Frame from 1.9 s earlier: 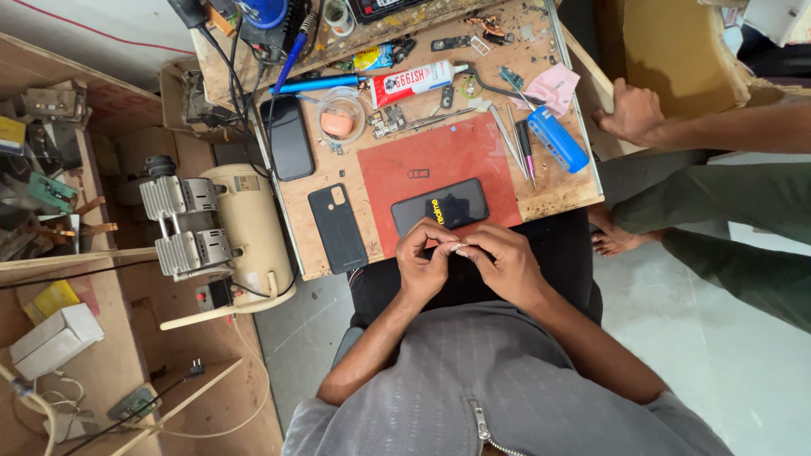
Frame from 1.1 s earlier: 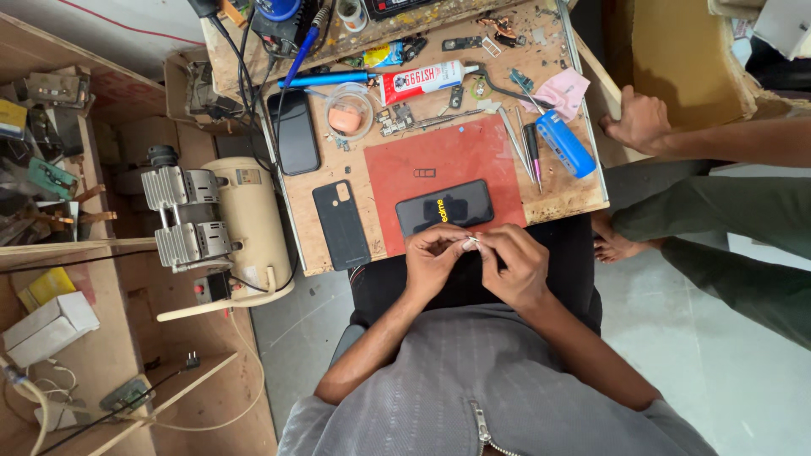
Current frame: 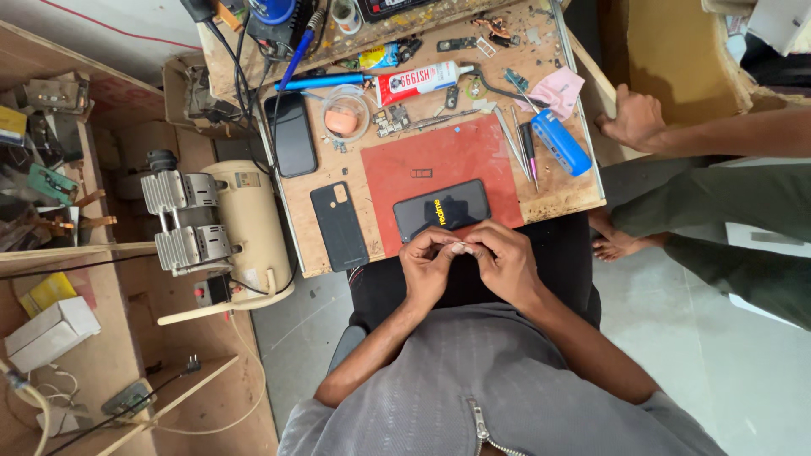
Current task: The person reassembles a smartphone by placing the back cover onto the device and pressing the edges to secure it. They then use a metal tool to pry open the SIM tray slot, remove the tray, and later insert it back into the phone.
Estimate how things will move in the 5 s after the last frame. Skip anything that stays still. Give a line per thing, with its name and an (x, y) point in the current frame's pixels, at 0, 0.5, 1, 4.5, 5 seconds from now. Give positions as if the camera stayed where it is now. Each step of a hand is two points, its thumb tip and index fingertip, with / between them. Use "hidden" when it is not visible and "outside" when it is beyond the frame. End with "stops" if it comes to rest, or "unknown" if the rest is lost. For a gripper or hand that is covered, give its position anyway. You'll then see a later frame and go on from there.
small whitish piece of film: (457, 247) (456, 243) (454, 244) (405, 232) (407, 233)
left hand: (460, 243)/(457, 243) (455, 238)/(449, 239) (455, 239)/(449, 239) (408, 230)/(411, 221) (410, 230)/(413, 222)

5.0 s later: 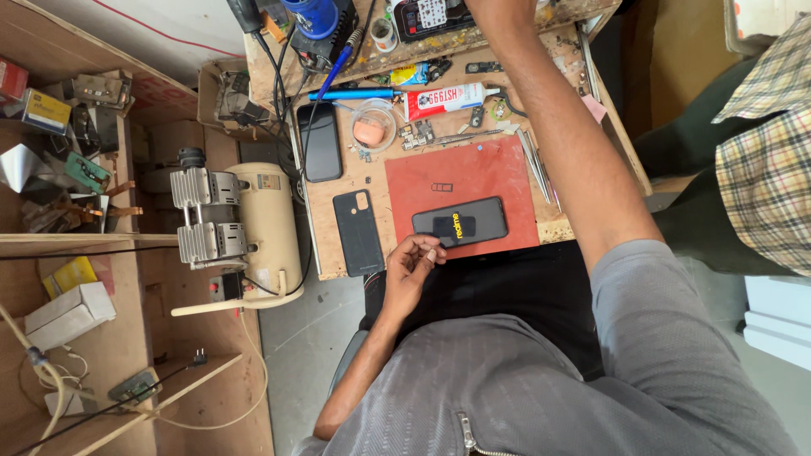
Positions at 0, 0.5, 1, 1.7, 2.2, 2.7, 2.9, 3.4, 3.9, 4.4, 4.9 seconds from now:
left hand: (434, 252)/(438, 244) (433, 251)/(437, 244) (443, 258)/(423, 213) (442, 265)/(429, 218) (445, 253)/(427, 215) (445, 250)/(428, 213) (445, 250)/(430, 211) (447, 252)/(432, 213) (447, 257)/(432, 213) stops

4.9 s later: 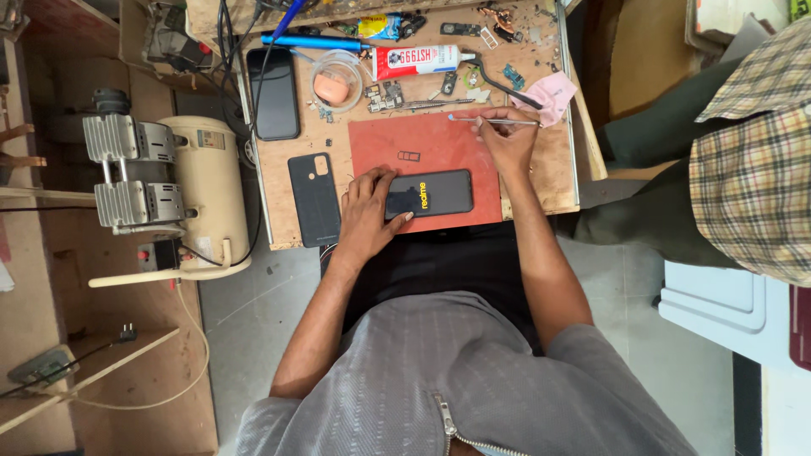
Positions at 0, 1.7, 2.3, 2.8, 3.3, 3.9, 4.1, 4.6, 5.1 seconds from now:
metal tweezers: (497, 120) (570, 185) (585, 217) (518, 144) (499, 116) stops
left hand: (409, 218)/(392, 172) (362, 109)/(357, 111) unknown
right hand: (482, 119)/(485, 117) (556, 179)/(553, 177) (560, 213)/(559, 210) (503, 143)/(506, 135) (489, 114)/(486, 113) (487, 110)/(484, 113) stops

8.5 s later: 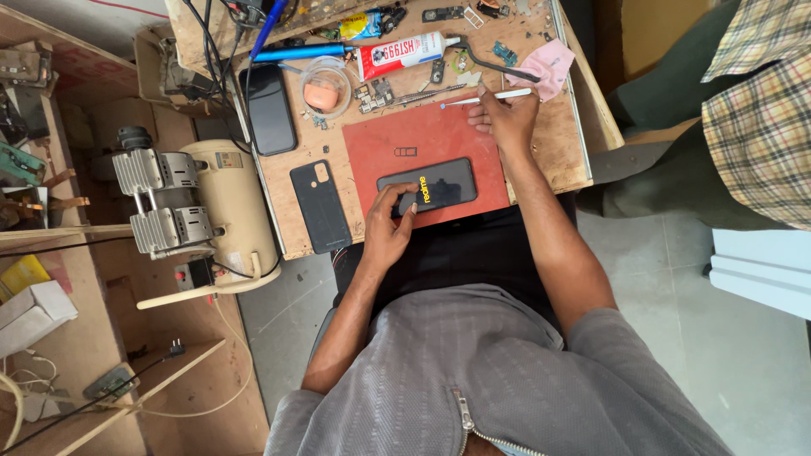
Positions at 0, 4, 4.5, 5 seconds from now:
left hand: (412, 206)/(414, 187) (469, 25)/outside (457, 7)/outside (452, 7)/outside

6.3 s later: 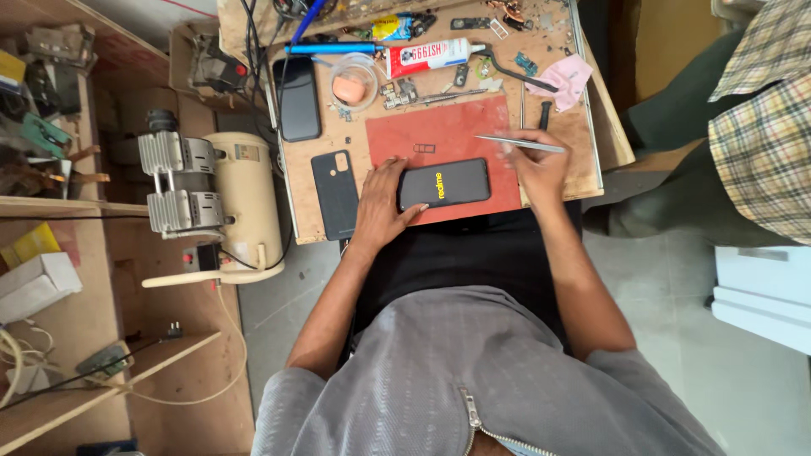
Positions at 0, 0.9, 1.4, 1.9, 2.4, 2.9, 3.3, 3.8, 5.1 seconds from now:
metal tweezers: (522, 143) (484, 132) (454, 128) (465, 130) (466, 144) (470, 147) stops
small black SIM tray: (424, 148) (427, 148) (386, 140) (404, 142) (414, 145) stops
left hand: (424, 206)/(402, 159) (426, 154)/(420, 145) (387, 142)/(383, 140) (403, 140)/(403, 137) (413, 144)/(412, 140) (519, 184)/(533, 146) (533, 109)/(532, 72) (512, 87)/(515, 50) (499, 267)/(529, 265)
right hand: (510, 144)/(514, 136) (491, 149)/(486, 129) (463, 138)/(460, 128) (475, 143)/(470, 136) (471, 152)/(474, 141) (439, 169)/(420, 132) (503, 125)/(491, 107) (524, 118)/(515, 82) (476, 257)/(478, 237)

